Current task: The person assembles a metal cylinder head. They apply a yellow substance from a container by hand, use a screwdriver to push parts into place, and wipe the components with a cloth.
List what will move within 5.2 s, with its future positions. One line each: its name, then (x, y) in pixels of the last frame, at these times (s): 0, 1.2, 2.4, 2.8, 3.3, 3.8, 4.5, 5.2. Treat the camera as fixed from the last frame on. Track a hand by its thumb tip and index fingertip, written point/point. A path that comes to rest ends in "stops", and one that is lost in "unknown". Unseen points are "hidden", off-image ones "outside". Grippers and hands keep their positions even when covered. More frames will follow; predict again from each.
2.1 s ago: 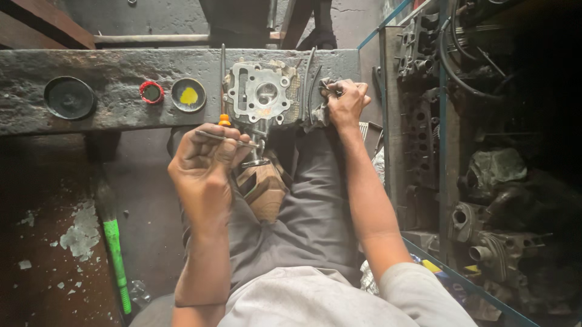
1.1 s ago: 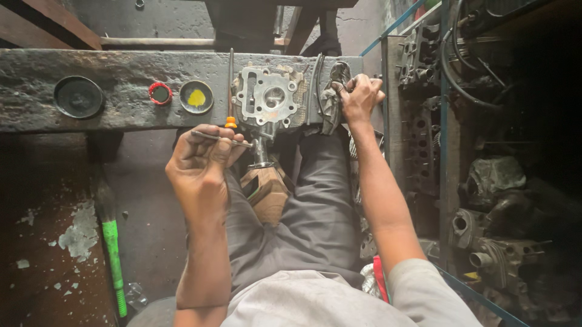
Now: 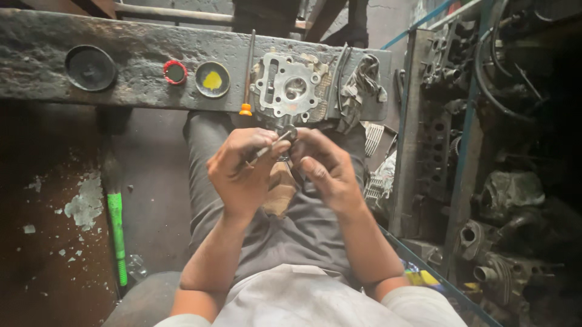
metal cylinder head: (289, 87) (282, 83) (287, 105) (285, 103) (284, 101) (285, 94) (284, 86) (287, 71)
metal engine valve: (273, 143) (304, 85) (287, 114) (285, 114) (286, 112) (290, 95) stops
short dark rubber hose: (341, 77) (341, 77) (341, 77) (341, 77) (341, 77) (341, 77) (341, 77) (343, 91)
left hand: (283, 145)/(265, 141) (272, 118)/(270, 107) (277, 140)/(266, 108) (274, 138)/(263, 108) (273, 137)/(261, 110) (270, 135)/(260, 113) (269, 126)/(271, 120) (246, 138)/(244, 135)
right hand: (311, 154)/(304, 128) (295, 88)/(305, 78) (302, 132)/(289, 104) (292, 141)/(280, 108) (287, 135)/(286, 101) (284, 131)/(285, 110) (312, 110)/(314, 94) (339, 115)/(346, 114)

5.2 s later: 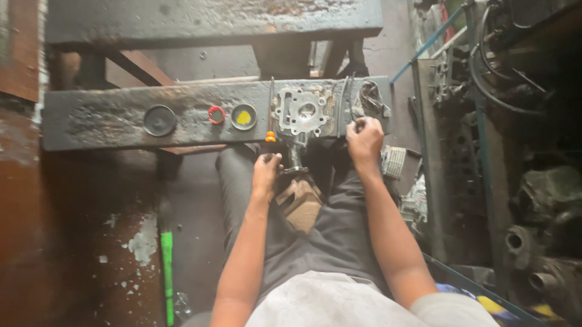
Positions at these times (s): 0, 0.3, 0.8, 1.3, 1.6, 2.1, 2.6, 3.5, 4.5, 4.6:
short dark rubber hose: (351, 102) (355, 140) (317, 186) (316, 187) (314, 176) (312, 176) (312, 174) (312, 174) hidden hidden
left hand: (279, 156)/(277, 155) (279, 147)/(274, 144) (329, 200)/(324, 200) (331, 148)/(317, 124) (332, 140)/(324, 109) (333, 131)/(325, 110) stops
right hand: (352, 124)/(359, 122) (357, 139)/(357, 136) (332, 178)/(324, 165) (323, 145)/(317, 146) (315, 137)/(315, 140) (317, 137)/(312, 135) (318, 128)/(314, 130) (319, 132)/(314, 131) (316, 131)/(310, 132) (317, 134)/(312, 136)

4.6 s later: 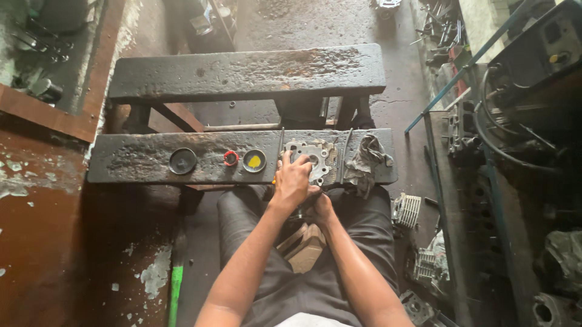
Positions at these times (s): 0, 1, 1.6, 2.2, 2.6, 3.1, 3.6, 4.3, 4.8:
left hand: (315, 187)/(307, 168) (296, 202)/(291, 191) (297, 197)/(295, 193) (296, 198)/(294, 194) (295, 199)/(293, 195) (293, 201)/(288, 196) (282, 194)/(271, 185) (284, 196)/(276, 192) (288, 198)/(277, 194)
right hand: (305, 186)/(300, 188) (300, 199)/(303, 193) (287, 216)/(292, 204) (302, 205)/(301, 197) (300, 204)/(300, 198) (285, 214)/(296, 190) (291, 205)/(293, 203) (305, 198)/(295, 199) (300, 200)/(299, 200)

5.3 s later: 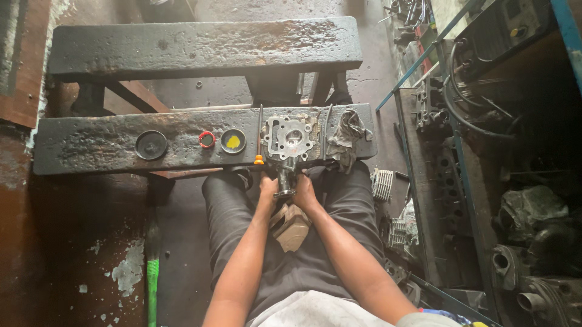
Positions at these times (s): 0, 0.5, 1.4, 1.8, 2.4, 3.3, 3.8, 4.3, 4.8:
metal engine valve: (293, 140) (293, 140) (293, 140) (293, 140) (293, 140) (293, 140) (297, 133) (295, 126) (291, 127)
left hand: (282, 175)/(268, 171) (290, 187)/(288, 183) (291, 187)/(287, 183) (289, 187)/(285, 180) (278, 173)/(280, 175) (278, 179)/(263, 171) (277, 176)/(287, 183) (282, 179)/(288, 186) (283, 181)/(288, 187)
right hand: (288, 185)/(291, 178) (293, 180)/(292, 179) (297, 182)/(292, 181) (291, 186)/(292, 180) (285, 189)/(288, 181) (288, 188)/(289, 183) (282, 194)/(285, 188) (274, 200)/(279, 197) (271, 204)/(276, 202)

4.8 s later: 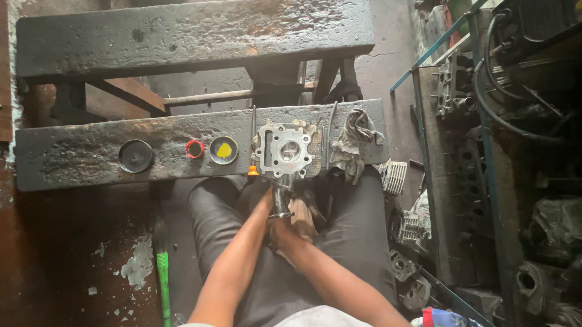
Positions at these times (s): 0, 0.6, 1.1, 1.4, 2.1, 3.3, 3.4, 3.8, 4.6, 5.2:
left hand: (287, 184)/(293, 189) (290, 198)/(295, 200) (286, 196)/(290, 199) (284, 189)/(292, 192) (284, 188)/(291, 193) (291, 192)/(292, 196) (291, 194)/(292, 198) (281, 197)/(287, 202) (203, 173)/(188, 150) (203, 173)/(189, 149)
right hand: (275, 207)/(281, 202) (279, 196)/(283, 193) (279, 192)/(284, 189) (280, 198)/(284, 195) (281, 198)/(283, 196) (286, 197)/(287, 197) (287, 197)/(287, 197) (292, 196)/(292, 195) (294, 192)/(293, 183) (292, 194)/(293, 186)

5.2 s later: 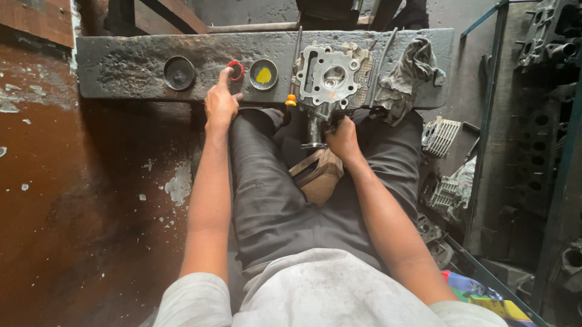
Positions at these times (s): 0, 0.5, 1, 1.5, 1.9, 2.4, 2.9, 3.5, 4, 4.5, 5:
dirty grey cloth: (406, 78) (406, 78) (406, 78) (406, 78) (406, 78) (406, 78) (406, 78) (406, 78) (406, 78) (419, 63) (417, 63)
left hand: (239, 97)/(227, 69) (239, 96)/(226, 68) (244, 88)/(230, 60) (319, 110)/(323, 81) (322, 107)/(328, 82) (325, 108)/(329, 79) (324, 107)/(317, 67) (325, 106)/(318, 67) (321, 103)/(311, 58) (425, 90)/(416, 53) (419, 64)/(414, 58)

